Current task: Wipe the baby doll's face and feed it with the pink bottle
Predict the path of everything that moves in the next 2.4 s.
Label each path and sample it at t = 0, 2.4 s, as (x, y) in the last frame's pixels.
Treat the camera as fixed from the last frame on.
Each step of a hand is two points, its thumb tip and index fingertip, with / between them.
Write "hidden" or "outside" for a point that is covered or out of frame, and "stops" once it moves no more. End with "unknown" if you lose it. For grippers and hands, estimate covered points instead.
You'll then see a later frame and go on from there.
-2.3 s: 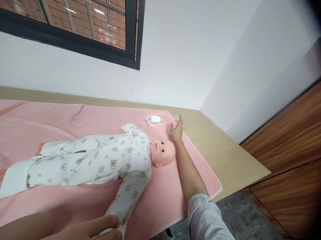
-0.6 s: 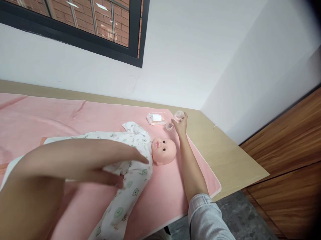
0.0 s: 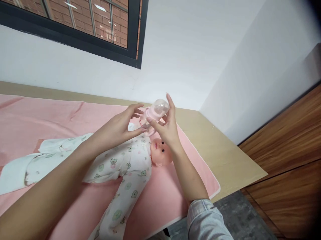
clear bottle cap: (160, 107) (176, 127)
left hand: (148, 129)/(146, 107) (109, 109)/(101, 110)
right hand: (150, 119)/(169, 95) (175, 126)/(177, 123)

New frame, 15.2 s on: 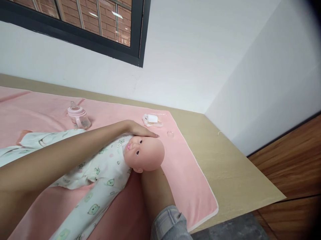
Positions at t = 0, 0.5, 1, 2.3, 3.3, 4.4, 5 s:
baby doll in white pajamas: (88, 163) (91, 163) (93, 164) (76, 160) stops
white wipe: (152, 119) (152, 119) (152, 119) (146, 125) (121, 132) (130, 153) (134, 148)

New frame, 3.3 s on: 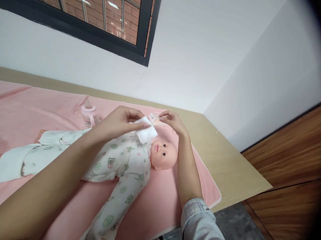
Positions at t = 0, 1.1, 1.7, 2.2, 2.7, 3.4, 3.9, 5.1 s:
white wipe: (145, 131) (150, 150) (150, 145) (154, 142) (154, 142) (155, 144) (152, 145) (152, 143)
left hand: (151, 126)/(147, 128) (151, 147)/(148, 150) (151, 143)/(154, 143) (153, 142)/(155, 144) (152, 142)/(156, 144) (153, 143)/(157, 144) (150, 145)/(150, 149) (153, 143)/(154, 145)
right hand: (159, 119)/(161, 117) (164, 129)/(163, 129) stops

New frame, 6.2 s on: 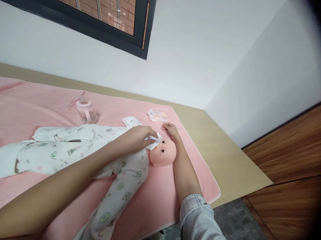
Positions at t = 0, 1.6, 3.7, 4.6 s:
pink baby bottle: (87, 111) (87, 111) hidden (131, 113)
clear bottle cap: hidden hidden (175, 127) (160, 103)
white wipe: (154, 141) (159, 116) (159, 114) hidden
left hand: (153, 141)/(157, 143) (114, 102)/(114, 99) unknown
right hand: (164, 125)/(163, 125) (167, 118)/(161, 117) (173, 129)/(179, 124) (150, 109)/(166, 86)

